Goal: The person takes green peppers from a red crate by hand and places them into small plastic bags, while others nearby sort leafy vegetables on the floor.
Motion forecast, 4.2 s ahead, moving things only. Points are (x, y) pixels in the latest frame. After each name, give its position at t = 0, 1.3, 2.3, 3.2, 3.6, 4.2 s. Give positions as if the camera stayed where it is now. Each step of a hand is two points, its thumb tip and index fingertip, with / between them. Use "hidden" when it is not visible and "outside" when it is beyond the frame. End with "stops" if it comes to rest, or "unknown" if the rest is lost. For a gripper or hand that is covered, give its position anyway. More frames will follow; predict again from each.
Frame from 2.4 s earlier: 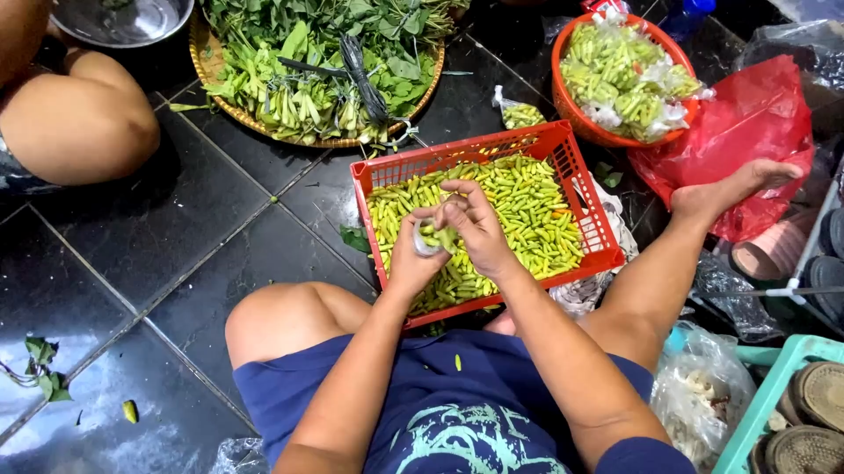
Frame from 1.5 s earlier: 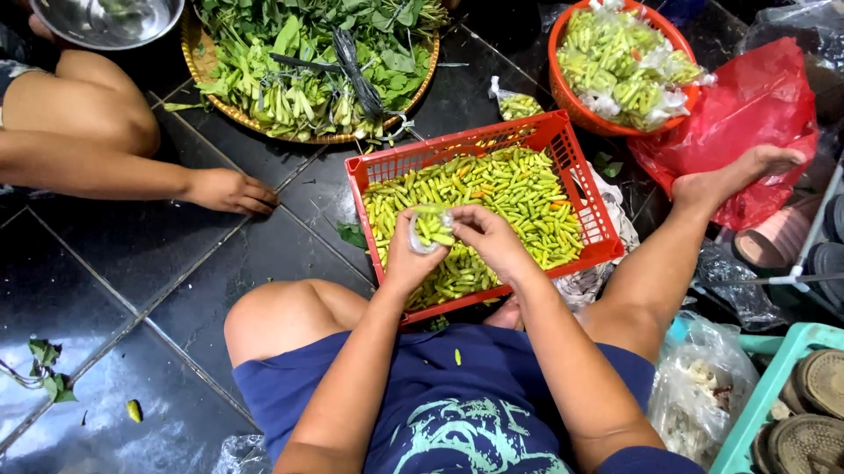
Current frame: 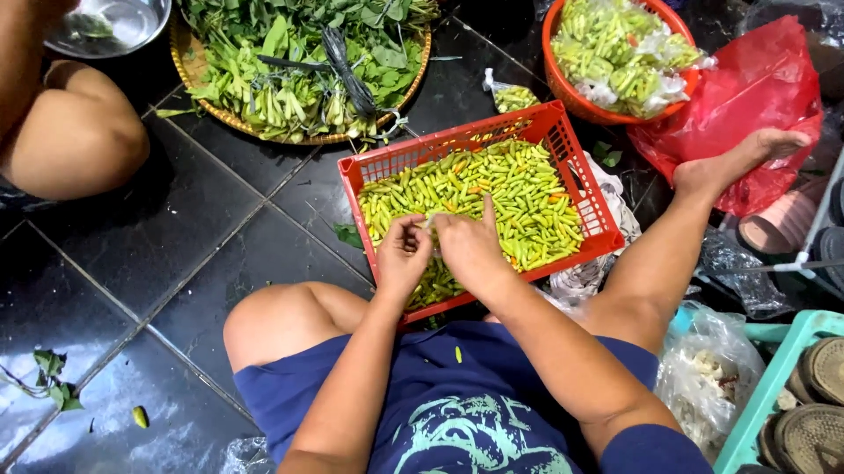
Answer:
small clear plastic bag of peppers: (430, 230) (433, 228) (428, 230) (435, 225) (441, 251) (463, 255)
left hand: (428, 234)/(423, 220) (417, 229)/(410, 216) (416, 226)/(410, 214) (410, 222)/(397, 202) (456, 271)/(447, 241) (459, 285)/(455, 249)
right hand: (449, 233)/(441, 223) (471, 261)/(465, 243) (450, 232)/(427, 221) (461, 210)/(455, 198) (460, 233)/(453, 219) (486, 235)/(467, 226)

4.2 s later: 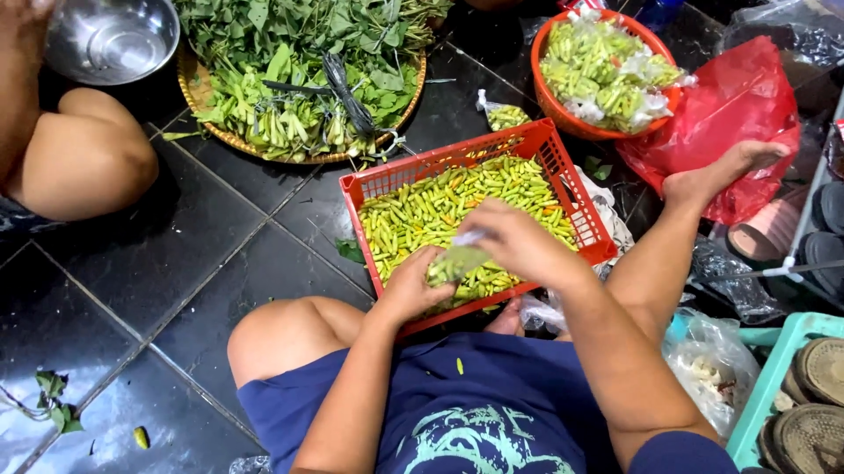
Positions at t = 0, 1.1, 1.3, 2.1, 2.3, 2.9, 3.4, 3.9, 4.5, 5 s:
small clear plastic bag of peppers: (455, 262) (461, 205) (449, 230) (386, 228) (473, 294) (447, 271) (447, 299) (433, 284) (433, 295) (443, 287)
left hand: (452, 292)/(447, 257) (434, 261)/(471, 283) (429, 257)/(482, 275) (357, 250)/(409, 243) (466, 330)/(451, 253) (435, 301)/(451, 263) (429, 294)/(399, 226) (410, 254)/(389, 244) (428, 270)/(412, 220) (444, 273)/(435, 236)
right hand: (476, 241)/(458, 233) (430, 238)/(440, 232) (433, 263)/(428, 266) (459, 271)/(442, 272) (461, 275)/(453, 279) (427, 259)/(419, 260) (428, 269)/(425, 266) (441, 263)/(428, 262) (439, 277)/(435, 245) (447, 266)/(447, 259)

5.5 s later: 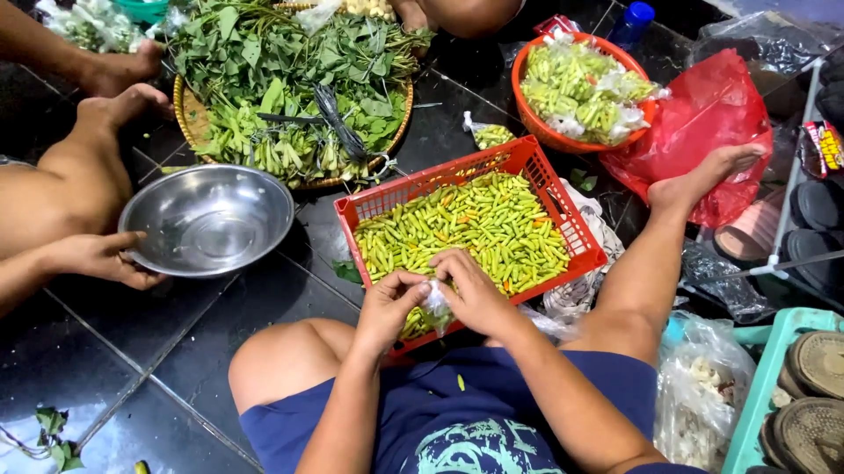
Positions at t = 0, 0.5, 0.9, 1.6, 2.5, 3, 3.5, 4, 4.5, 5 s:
small clear plastic bag of peppers: (426, 309) (431, 302) (461, 277) hidden hidden hidden hidden hidden hidden hidden
small clear plastic bag: hidden hidden hidden hidden (525, 293) (492, 270) (450, 264) (429, 262) (416, 271) (442, 283)
left hand: (426, 287)/(425, 278) (431, 291)/(427, 290) (412, 274)/(406, 257) (401, 271)/(398, 257) (408, 280)/(406, 263) (457, 313)/(459, 311) (374, 272)/(411, 270) (441, 297)/(435, 293) (442, 317)/(440, 294) (446, 315)/(443, 296)
right hand: (439, 286)/(441, 282) (432, 309)/(427, 284) (466, 263)/(462, 262) (571, 206)/(572, 195) (537, 281)/(530, 282) (527, 247)/(508, 245) (479, 263)/(456, 271) (460, 288)/(462, 254) (467, 298)/(465, 284) (460, 291)/(456, 292)

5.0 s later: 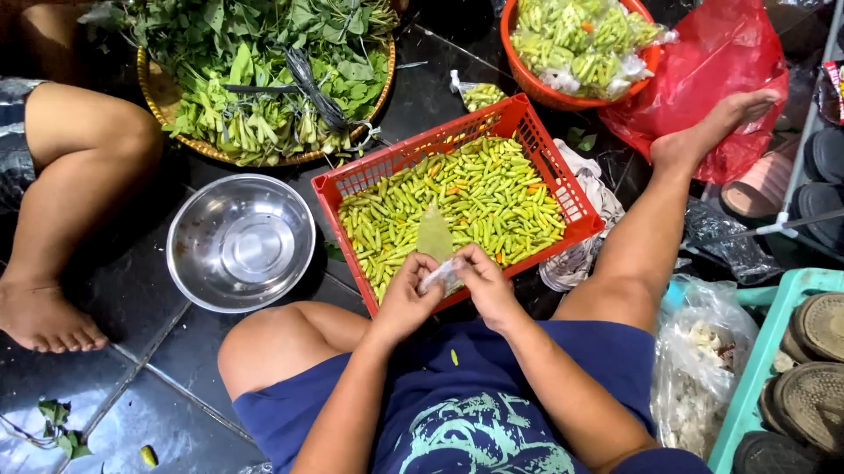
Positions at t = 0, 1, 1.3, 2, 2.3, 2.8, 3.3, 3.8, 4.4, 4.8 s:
small clear plastic bag: (438, 255) (437, 266) (430, 265) (433, 269) (430, 271) (434, 282) (417, 267) (393, 251) (399, 251) (404, 248)
left hand: (442, 288)/(439, 269) (424, 276)/(427, 248) (421, 278)/(405, 247) (419, 275)/(416, 263) (418, 275)/(418, 263) (427, 278)/(427, 263) (435, 291)/(405, 222) (424, 259)/(385, 216) (426, 261)/(392, 221) (427, 259)/(398, 221)
right hand: (456, 263)/(452, 265) (450, 253)/(449, 254) (448, 251)/(443, 230) (445, 283)/(442, 248) (429, 281)/(422, 287) (445, 281)/(439, 276) (432, 279)/(420, 255) (453, 212)/(447, 186) (422, 266)/(427, 229) (426, 266)/(442, 235)

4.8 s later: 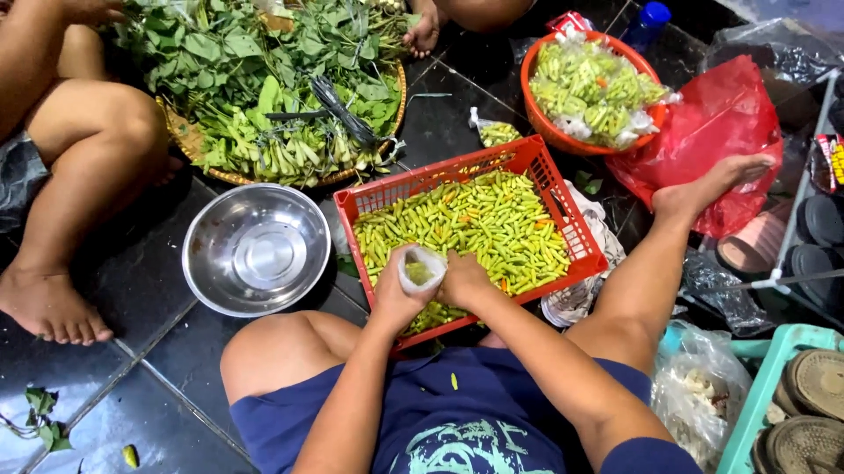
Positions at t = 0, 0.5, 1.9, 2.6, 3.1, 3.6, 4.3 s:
handful of green peppers: hidden (460, 246) (435, 233) (436, 236) (424, 255) (421, 264) hidden
left hand: (442, 282)/(416, 244) (443, 282)/(417, 247) (440, 276)/(412, 248) (440, 277)/(412, 247) (441, 284)/(413, 246) (442, 280)/(412, 246) (429, 296)/(419, 243)
right hand: (436, 291)/(452, 262) (460, 253)/(454, 242) (425, 237)/(434, 204) (436, 231)/(441, 225) (448, 218)/(430, 238) (449, 268)/(449, 249) (432, 287)/(420, 276)

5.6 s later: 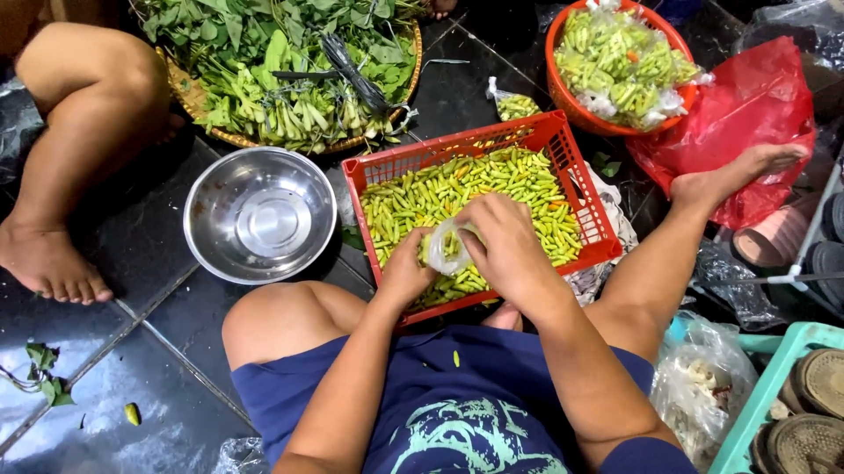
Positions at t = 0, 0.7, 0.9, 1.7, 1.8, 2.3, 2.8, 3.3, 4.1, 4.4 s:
small clear plastic bag: (447, 249) (435, 247) (441, 242) (434, 256) (435, 254) (433, 250) (435, 250) (432, 235) (437, 235) (440, 235)
handful of green and orange peppers: hidden hidden hidden hidden hidden hidden hidden hidden (477, 217) (459, 223)
right hand: (464, 234)/(455, 221) (455, 261)/(434, 232) (458, 249)/(443, 244) (457, 266)/(443, 255) (454, 265)/(444, 256) (456, 276)/(475, 228) (431, 301)/(442, 255) (456, 279)/(456, 256) (485, 231)/(465, 210) (472, 235)/(453, 209)

